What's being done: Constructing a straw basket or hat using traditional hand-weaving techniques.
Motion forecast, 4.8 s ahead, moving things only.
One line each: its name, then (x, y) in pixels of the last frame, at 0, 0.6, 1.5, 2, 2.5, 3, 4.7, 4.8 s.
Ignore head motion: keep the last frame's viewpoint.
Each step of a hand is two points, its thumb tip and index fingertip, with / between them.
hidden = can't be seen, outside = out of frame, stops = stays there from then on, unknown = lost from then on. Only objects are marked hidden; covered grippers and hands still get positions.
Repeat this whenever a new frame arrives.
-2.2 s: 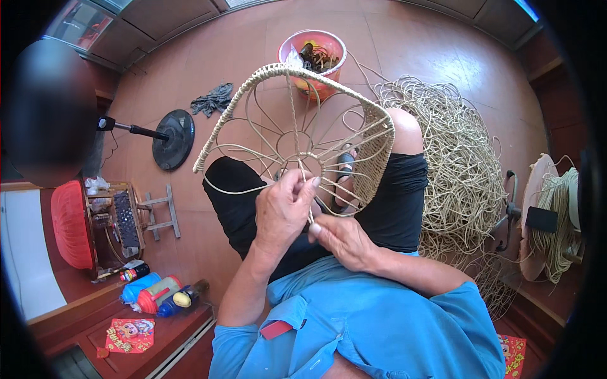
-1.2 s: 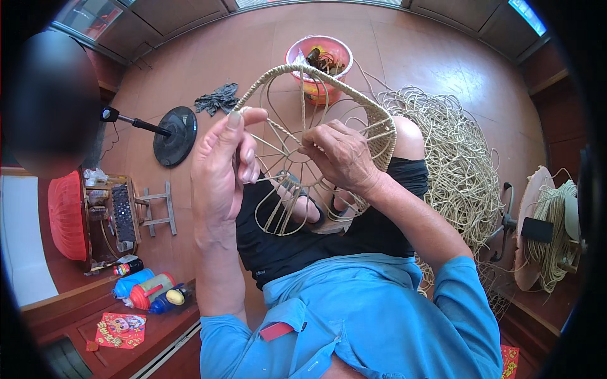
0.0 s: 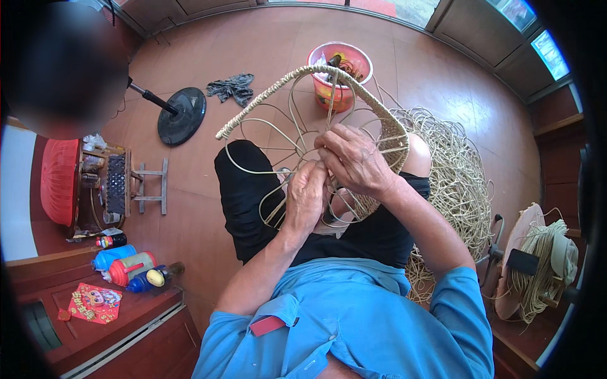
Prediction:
short straw cord strand: (321, 163) (286, 179) (253, 188) (255, 180) stops
long straw cord strand: hidden hidden hidden hidden (419, 218) (409, 229) (327, 198) (328, 197)
small metal blade: hidden hidden hidden (191, 163) (206, 184) hidden hidden hidden
left hand: (323, 163)/(329, 180) (266, 200)/(266, 218) (215, 167)/(220, 171) (192, 164)/(201, 168) (196, 153)/(205, 156) (374, 223)/(374, 201) (92, 181)/(99, 185) (89, 179)/(93, 183)
right hand: (326, 154)/(324, 146) (327, 150)/(320, 142) (400, 137)/(402, 123) (431, 199)/(432, 195) (419, 212)/(418, 214) (351, 227)/(357, 218) (461, 188)/(465, 195) (459, 188)/(464, 194)

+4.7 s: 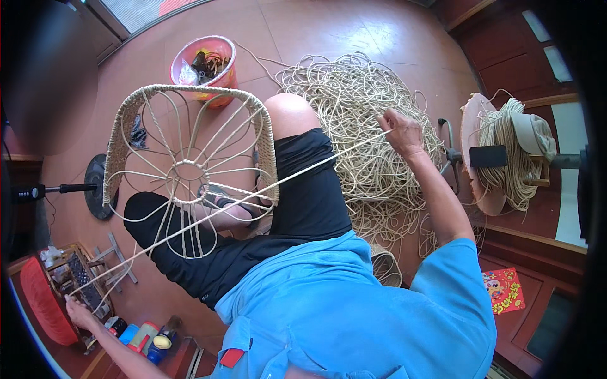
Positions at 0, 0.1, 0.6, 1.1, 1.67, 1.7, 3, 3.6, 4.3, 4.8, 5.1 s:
long straw cord strand: (237, 202) (237, 200) (280, 230) (273, 212) (247, 186) (247, 189) (220, 244) (216, 240) (166, 226) (160, 188) (170, 169)
small metal blade: hidden hidden hidden (251, 230) hidden hidden hidden hidden (135, 227) hidden hidden
left hand: (65, 293)/(72, 294) (62, 294)/(67, 294) (291, 228)/(282, 203) (234, 233)/(240, 244) (157, 246)/(170, 255) (157, 246)/(170, 256) (177, 252)/(173, 227) (201, 257)/(188, 232) (139, 245)/(149, 233) (151, 212)/(152, 201) (159, 186)/(157, 178)
right hand: (379, 116)/(389, 121) (376, 117)/(386, 121) (286, 171)/(277, 163) (299, 196)/(296, 166) (367, 153)/(370, 131) (369, 155)/(371, 129) (246, 240)/(241, 230) (250, 228)/(247, 221) (200, 184)/(180, 181) (212, 186)/(200, 183) (210, 183)/(198, 181)

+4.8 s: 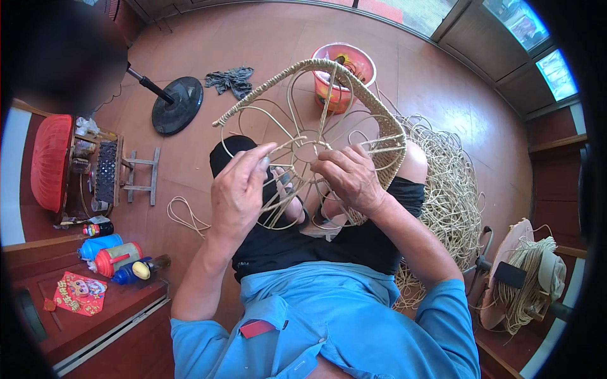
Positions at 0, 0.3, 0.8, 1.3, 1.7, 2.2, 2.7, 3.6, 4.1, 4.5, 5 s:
long straw cord strand: (283, 148) (301, 139) (310, 143) (313, 147) (313, 153) (283, 133) (287, 132) (294, 113) (288, 148) stops
small metal blade: hidden hidden hidden hidden (276, 215) (281, 210) (279, 210) (284, 204) hidden hidden hidden
left hand: (265, 162)/(270, 153) (284, 145)/(287, 138) (300, 147)/(300, 138) (306, 147)/(305, 141) (307, 149)/(305, 145) (309, 145)/(308, 140) (310, 142)/(309, 136) (308, 144)/(307, 138) (310, 164)/(307, 155) (327, 160)/(320, 141) (311, 171)/(308, 173)
right hand: (324, 176)/(317, 167) (324, 173)/(319, 165) (325, 170)/(320, 165) (323, 170)/(320, 165) (326, 162)/(319, 154) (316, 126)/(317, 123) (318, 127)/(321, 122) (318, 146)/(309, 123) (321, 139)/(308, 120) (324, 139)/(306, 119) (315, 140)/(315, 133)

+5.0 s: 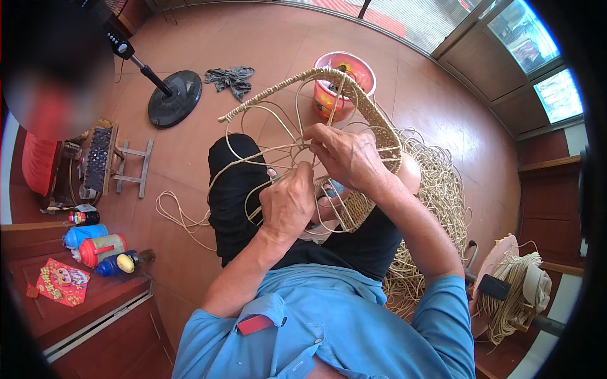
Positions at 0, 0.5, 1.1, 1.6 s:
long straw cord strand: (289, 153) (308, 167) (291, 133) (302, 131)
left hand: (308, 174)/(305, 176) (303, 180)/(304, 194) (256, 117)/(275, 135) (286, 121)/(300, 145)
right hand: (315, 144)/(316, 137) (320, 159)/(318, 145) (314, 145)/(320, 136) (313, 145)/(321, 140)

